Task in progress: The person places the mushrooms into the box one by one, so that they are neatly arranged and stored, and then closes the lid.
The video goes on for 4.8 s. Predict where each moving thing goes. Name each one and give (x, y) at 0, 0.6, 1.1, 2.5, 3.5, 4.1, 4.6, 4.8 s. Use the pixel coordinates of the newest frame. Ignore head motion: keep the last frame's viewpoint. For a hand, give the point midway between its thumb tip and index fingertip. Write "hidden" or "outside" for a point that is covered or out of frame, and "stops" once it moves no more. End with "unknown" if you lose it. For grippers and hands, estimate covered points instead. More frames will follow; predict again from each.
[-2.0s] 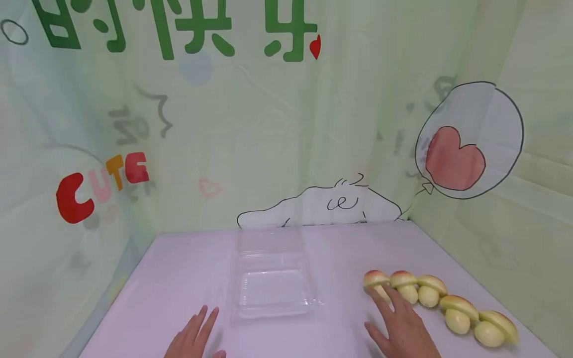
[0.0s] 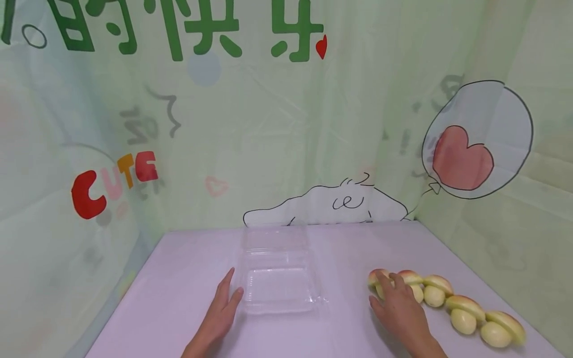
toy mushroom with reddish cap: (379, 282) (376, 278) (375, 276) (344, 261) (302, 252) (290, 252) (278, 254) (270, 257)
right hand: (386, 284) (388, 277) (387, 272) (355, 260) (314, 250) (302, 251) (290, 252) (283, 255)

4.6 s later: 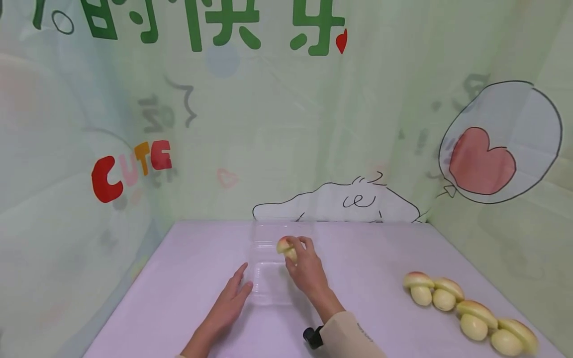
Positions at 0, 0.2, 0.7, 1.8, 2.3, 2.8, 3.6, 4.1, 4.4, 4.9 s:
toy mushroom with reddish cap: (287, 249) (280, 251) (272, 256) (266, 263) stops
right hand: (300, 248) (292, 250) (285, 256) (279, 260) (281, 260) (281, 257) (284, 253) (289, 252) (293, 249) (300, 250)

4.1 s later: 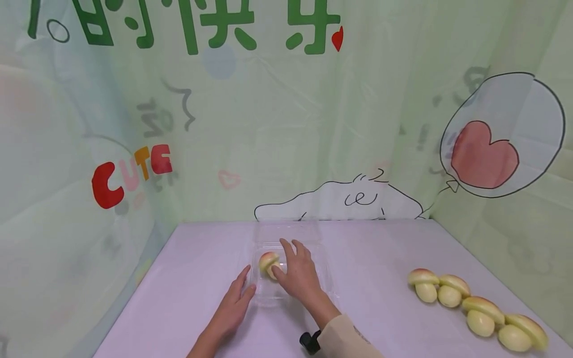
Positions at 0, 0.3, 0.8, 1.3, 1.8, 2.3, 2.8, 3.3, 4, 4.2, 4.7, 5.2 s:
right hand: (291, 253) (295, 249) (302, 250) (308, 251) (316, 251) (326, 252) (337, 253) (346, 255) (359, 256) (362, 256) (371, 257) (381, 258)

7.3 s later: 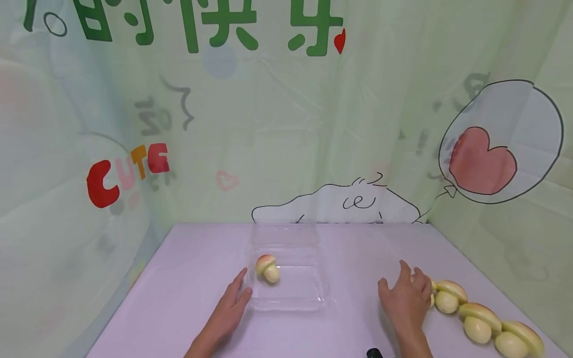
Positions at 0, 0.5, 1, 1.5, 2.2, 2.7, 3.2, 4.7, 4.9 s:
toy mushroom with reddish cap: (428, 290) (428, 290) (428, 290) (421, 287) (418, 287) (417, 285) (417, 285) (410, 274) (405, 271)
right hand: (406, 270) (411, 274) (416, 277) (423, 281) (427, 282) (426, 282) (426, 281) (420, 270) (416, 268)

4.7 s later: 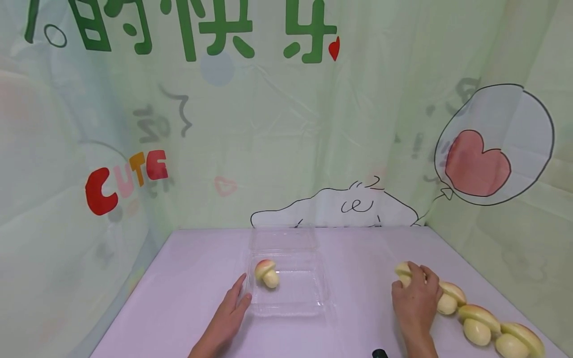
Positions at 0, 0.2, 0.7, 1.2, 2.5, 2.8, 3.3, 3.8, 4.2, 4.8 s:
toy mushroom with reddish cap: (407, 275) (403, 273) (391, 268) (384, 265) (347, 255) (335, 254) (325, 255) (312, 257) (305, 258) (298, 263)
right hand: (418, 272) (414, 270) (402, 266) (394, 263) (358, 253) (347, 252) (335, 254) (322, 255) (315, 257) (309, 262)

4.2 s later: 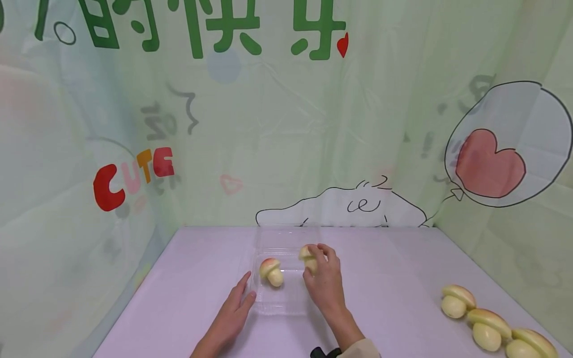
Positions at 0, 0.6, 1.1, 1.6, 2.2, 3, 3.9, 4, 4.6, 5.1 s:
toy mushroom with reddish cap: (310, 258) (303, 262) (299, 265) (297, 265) (294, 265) stops
right hand: (321, 257) (314, 262) (311, 265) (308, 266) (305, 265) stops

